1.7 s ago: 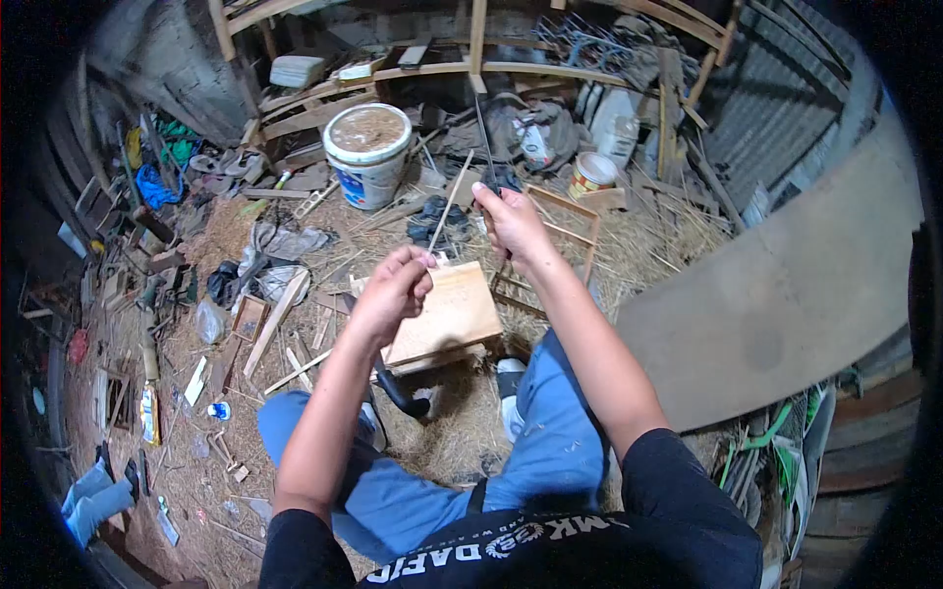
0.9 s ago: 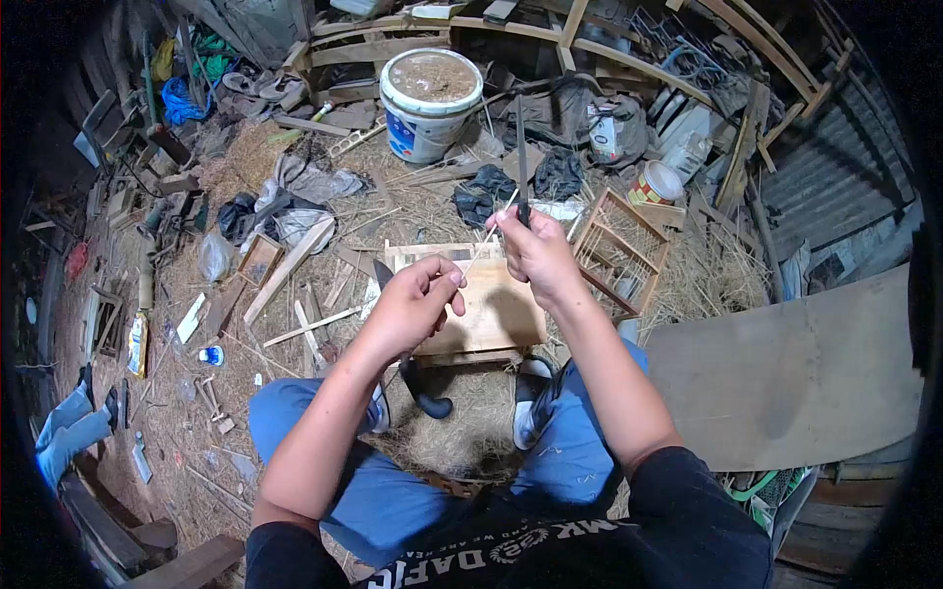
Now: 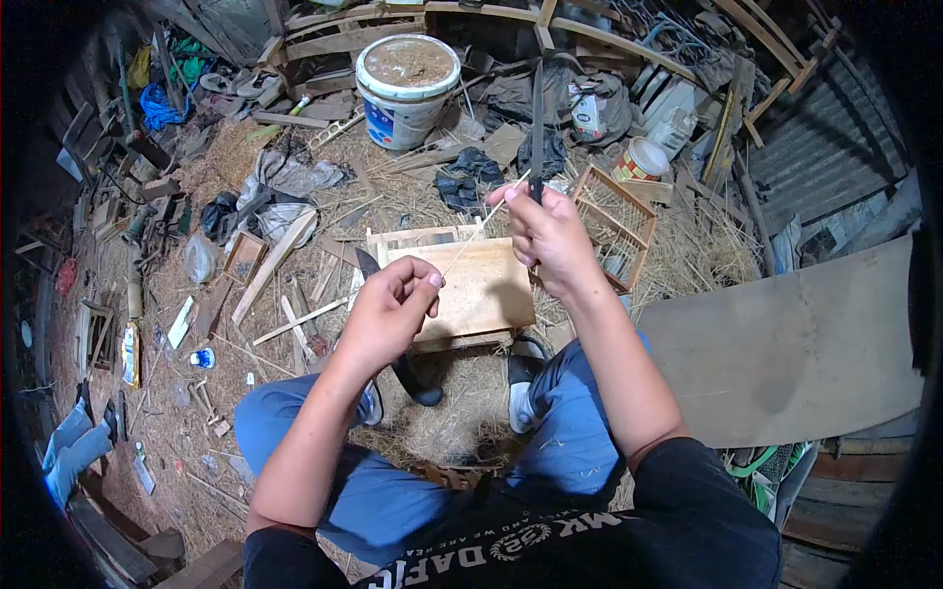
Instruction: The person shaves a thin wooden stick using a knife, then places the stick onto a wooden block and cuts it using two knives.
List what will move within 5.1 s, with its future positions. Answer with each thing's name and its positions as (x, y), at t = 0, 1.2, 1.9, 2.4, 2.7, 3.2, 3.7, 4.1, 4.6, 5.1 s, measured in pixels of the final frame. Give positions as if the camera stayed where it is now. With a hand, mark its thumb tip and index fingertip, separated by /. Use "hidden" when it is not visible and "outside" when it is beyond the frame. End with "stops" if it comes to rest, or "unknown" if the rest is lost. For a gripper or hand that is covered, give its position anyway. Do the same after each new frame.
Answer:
thin wooden stick: (485, 222) (524, 350) (623, 378) (605, 466) (608, 467) (608, 462) (606, 463) (577, 481) (554, 499) (605, 466)
small black-handled knife: (538, 144) (625, 268) (744, 319) (632, 456) (582, 487) (566, 490) (570, 483) (578, 482) (593, 480) (574, 484)
left hand: (439, 277)/(440, 286) (456, 415)/(456, 411) (523, 434)/(524, 431) (544, 504)/(542, 507) (547, 504)/(544, 506) (550, 498)/(545, 501) (542, 497)/(537, 500) (512, 512)/(508, 516) (488, 529)/(485, 531) (542, 499)/(538, 504)
right hand: (509, 192)/(495, 202) (552, 325)/(532, 331) (663, 355)/(645, 361) (631, 468)/(614, 469) (597, 507)/(606, 505) (575, 508)/(596, 513) (578, 503)/(600, 511) (586, 502)/(607, 509) (600, 498)/(606, 503) (585, 504)/(606, 512)

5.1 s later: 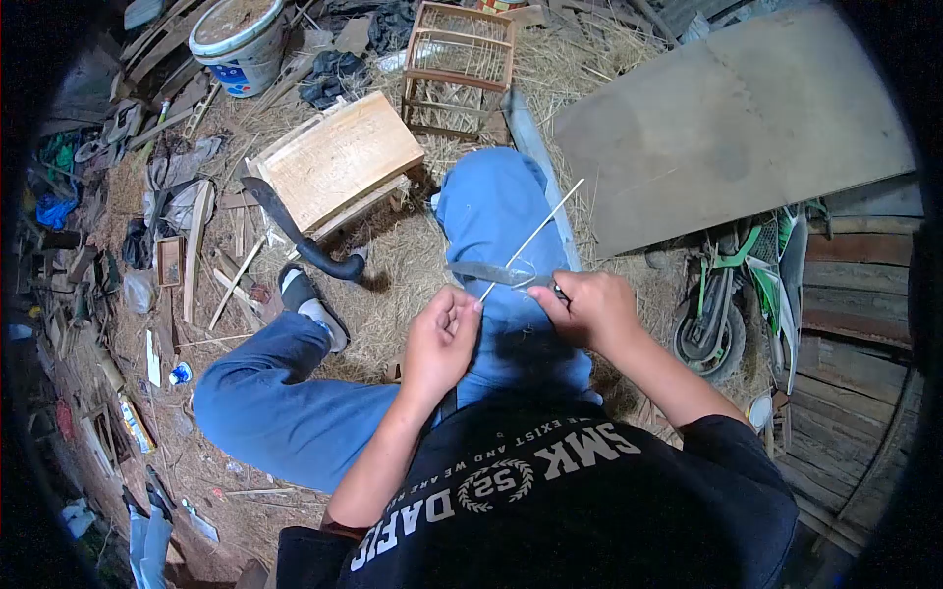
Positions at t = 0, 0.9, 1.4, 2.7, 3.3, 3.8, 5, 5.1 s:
thin wooden stick: (530, 240) (512, 271) (508, 273) (503, 311) (558, 234) (559, 220) (563, 220) (547, 241)
small black-handled knife: (508, 277) (524, 273) (528, 264) (552, 258) (527, 274) (519, 271) (519, 271) (527, 264)
left hand: (476, 306)/(474, 314) (457, 332)/(453, 340) (450, 335)/(443, 340) (450, 370)/(444, 379) (504, 296)/(497, 301) (508, 287)/(505, 289) (512, 286)/(508, 292) (499, 305)/(494, 311)
right hand: (531, 296)/(567, 301) (547, 290)/(573, 301) (551, 286)/(582, 300) (573, 282)/(594, 299) (557, 292)/(582, 305) (545, 288)/(579, 299) (543, 293)/(578, 303) (550, 284)/(583, 297)

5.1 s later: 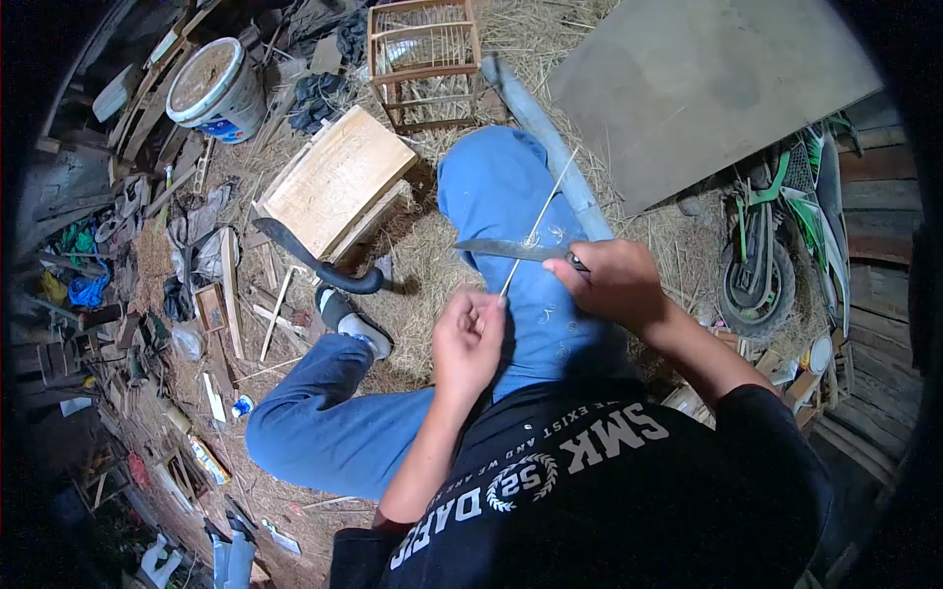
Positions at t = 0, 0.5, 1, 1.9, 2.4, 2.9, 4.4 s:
thin wooden stick: (538, 222) (511, 270) (504, 279) (497, 290) (489, 298) (507, 272) (506, 269)
small black-handled knife: (522, 252) (533, 247) (530, 243) (528, 244) (535, 241) (539, 232) (533, 250)
left hand: (499, 300)/(496, 306) (467, 346)/(465, 353) (464, 355)/(460, 363) (457, 359)/(454, 366) (446, 372)/(444, 377) (467, 347)/(466, 351) (479, 321)/(482, 334)
right hand: (549, 269)/(590, 275) (559, 264)/(595, 274) (557, 265)/(597, 274) (557, 260)/(597, 272) (561, 261)/(594, 276) (568, 252)/(587, 268) (561, 264)/(595, 275)

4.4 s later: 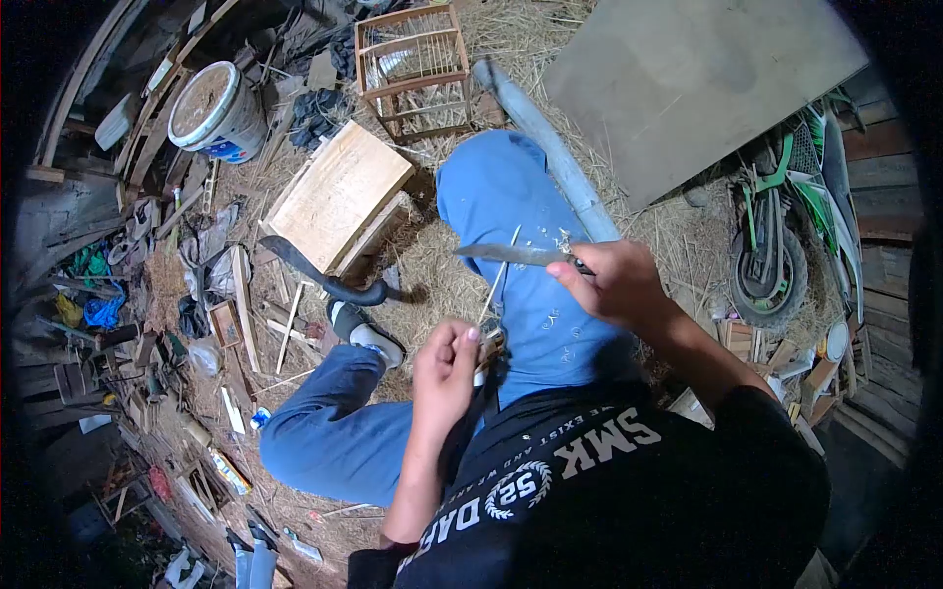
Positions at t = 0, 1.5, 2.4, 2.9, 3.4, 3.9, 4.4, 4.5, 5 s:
thin wooden stick: (498, 277) (485, 308) (489, 292) (522, 239) (528, 226) (542, 210) (531, 243) (525, 267) (541, 216)
left hand: (474, 330)/(477, 343) (462, 358)/(465, 368) (465, 343)/(470, 354) (494, 293)/(501, 306) (502, 282)/(510, 297) (514, 265)/(521, 280) (504, 294)/(507, 307) (498, 314)/(501, 327) (518, 275)/(525, 293)

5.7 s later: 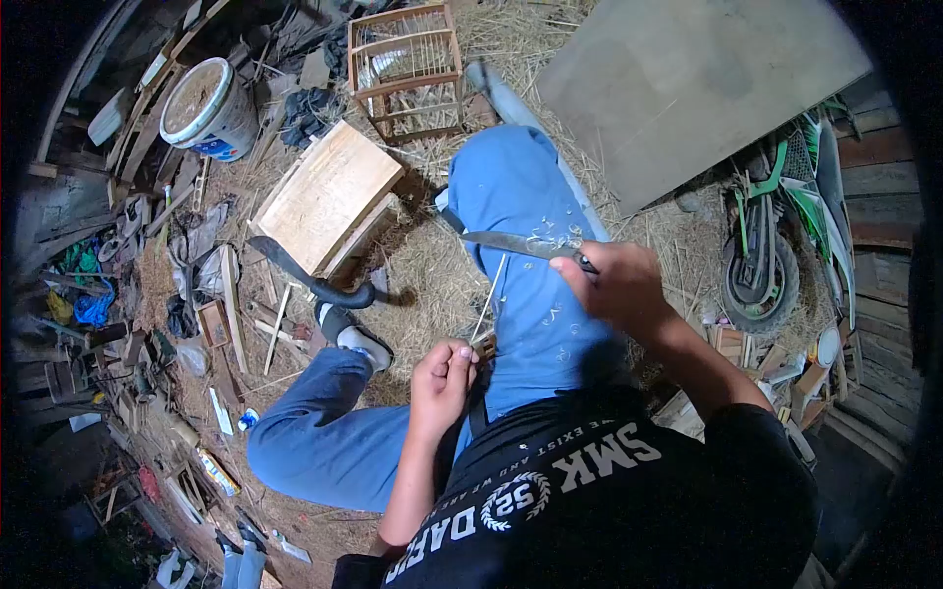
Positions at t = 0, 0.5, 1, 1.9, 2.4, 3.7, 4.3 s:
thin wooden stick: (489, 296) (530, 221) (468, 300) (505, 235) (485, 218) (496, 153) (480, 191)
small black-handled knife: (530, 247) (513, 263) (537, 240) (542, 157) (542, 120) (462, 220) (464, 224)
left hand: (466, 346)/(472, 360) (502, 278)/(509, 298) (447, 348)/(457, 364) (466, 310)/(481, 326) (437, 305)/(440, 315) (456, 242)/(451, 258) (435, 282)/(428, 294)
right hand: (556, 266)/(596, 276) (544, 279)/(586, 282) (561, 265)/(596, 274) (519, 181)/(524, 195) (518, 133)/(526, 150) (485, 229)/(532, 234) (488, 235)/(530, 242)

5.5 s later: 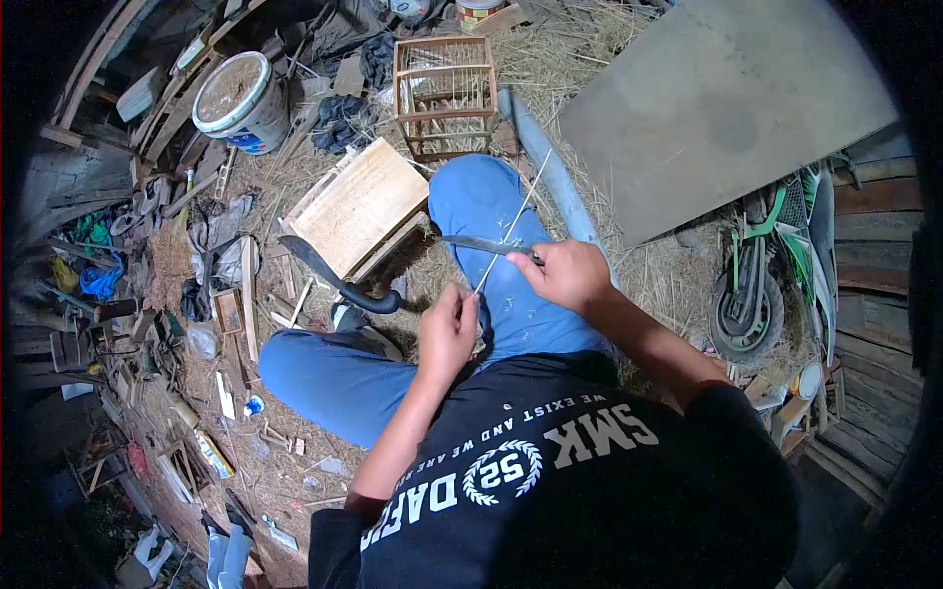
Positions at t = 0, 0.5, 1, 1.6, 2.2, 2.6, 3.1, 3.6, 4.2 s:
thin wooden stick: (514, 222) (495, 254) (520, 208) (492, 259) (518, 213) (495, 244) (463, 304) (504, 216) (506, 202)
left hand: (472, 297)/(466, 305) (453, 326)/(450, 336) (482, 279)/(477, 288) (446, 334)/(441, 342) (479, 287)/(472, 298) (451, 320)/(444, 332) (422, 375)/(417, 385) (462, 289)/(464, 301) (472, 280)/(478, 290)

